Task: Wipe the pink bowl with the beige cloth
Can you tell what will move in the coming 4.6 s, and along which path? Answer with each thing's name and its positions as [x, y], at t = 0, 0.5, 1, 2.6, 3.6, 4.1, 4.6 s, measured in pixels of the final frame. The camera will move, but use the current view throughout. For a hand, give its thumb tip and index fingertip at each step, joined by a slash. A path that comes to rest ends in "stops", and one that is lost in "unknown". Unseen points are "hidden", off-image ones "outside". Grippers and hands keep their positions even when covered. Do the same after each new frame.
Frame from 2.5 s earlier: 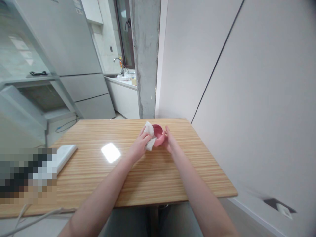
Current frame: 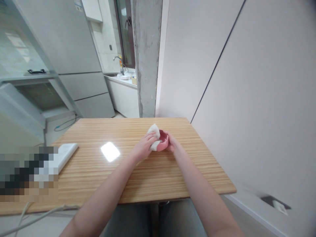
pink bowl: [161, 140] [158, 140] [159, 139] [155, 138] [160, 134] [152, 141] [149, 137]
beige cloth: [154, 136] [151, 136] [152, 136] [143, 127] [150, 130] [146, 127] [142, 124]
left hand: [153, 147]/[160, 143] [150, 143]/[156, 139] [153, 144]/[159, 141] [145, 130]/[150, 126] [154, 137]/[152, 128] unknown
right hand: [163, 130]/[160, 131] [159, 132]/[154, 133] [160, 131]/[156, 132] [159, 133]/[155, 131] [162, 131]/[159, 130] [156, 134]/[154, 133] [152, 135]/[152, 133]

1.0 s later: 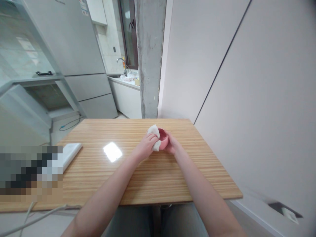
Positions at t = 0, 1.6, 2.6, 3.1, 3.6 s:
pink bowl: [161, 140] [157, 138] [162, 135] [154, 141] [151, 137]
beige cloth: [155, 136] [145, 127] [153, 130] [148, 127] [145, 124]
left hand: [155, 145]/[161, 142] [147, 131]/[152, 127] [156, 137]/[154, 129] unknown
right hand: [163, 131]/[158, 132] [162, 134]/[157, 132] [164, 131]/[161, 130] [158, 135]/[156, 134] [154, 135]/[155, 133]

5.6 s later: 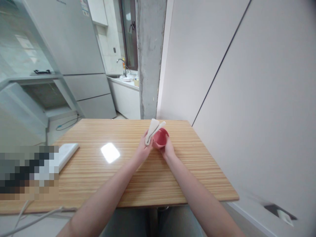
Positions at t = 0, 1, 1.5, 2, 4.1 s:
pink bowl: [160, 138] [158, 138] [154, 143] [152, 143] [155, 136]
beige cloth: [154, 130] [152, 129] [151, 129] [148, 128] [144, 129]
left hand: [153, 137]/[155, 131] [155, 140]/[151, 131] [150, 134]/[152, 132] [145, 136]/[148, 132] [153, 136]/[150, 128]
right hand: [164, 133]/[160, 132] [164, 134]/[162, 133] [158, 136]/[156, 134] [156, 135]/[154, 134] [160, 134]/[158, 132]

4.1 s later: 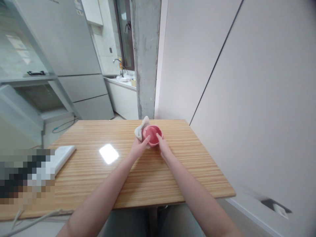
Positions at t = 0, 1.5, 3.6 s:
beige cloth: [141, 129] hidden [145, 141]

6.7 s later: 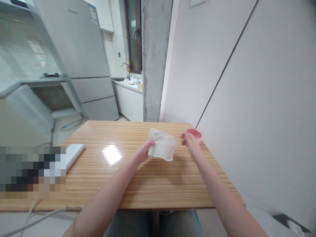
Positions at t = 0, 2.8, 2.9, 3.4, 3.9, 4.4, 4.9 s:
beige cloth: [162, 145] [156, 147] [155, 147] [157, 148] [191, 156] [202, 162] [202, 162]
right hand: [185, 132]/[181, 135] [174, 148]/[174, 146] [172, 150]/[170, 147] [166, 148]/[165, 150] [203, 158]/[199, 151] [168, 153]/[160, 144] [157, 153]/[149, 147]

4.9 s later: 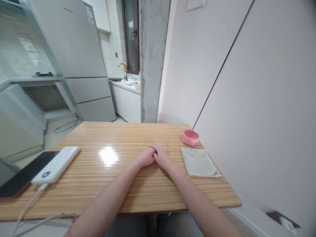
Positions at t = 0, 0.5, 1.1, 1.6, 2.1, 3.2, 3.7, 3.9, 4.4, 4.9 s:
pink bowl: [190, 137] [190, 137] [163, 137] [120, 134] [97, 138] stops
beige cloth: [199, 163] [199, 163] [199, 163] [199, 163] [199, 163] [95, 163] [89, 163] stops
left hand: [155, 156]/[160, 155] [160, 157]/[159, 159] [156, 147]/[152, 132] [124, 141]/[120, 139] [105, 141]/[99, 141] [85, 161]/[89, 145] [143, 152]/[145, 147] [156, 153]/[158, 148] [143, 142]/[144, 136] [107, 139]/[103, 139]
right hand: [155, 154]/[147, 149] [184, 138]/[186, 136] [163, 145]/[163, 144] [165, 142]/[163, 138] [172, 142]/[170, 140] [162, 141]/[160, 141] [159, 146]/[157, 140] [156, 150]/[151, 144] [162, 145]/[160, 138] [165, 144]/[162, 141]

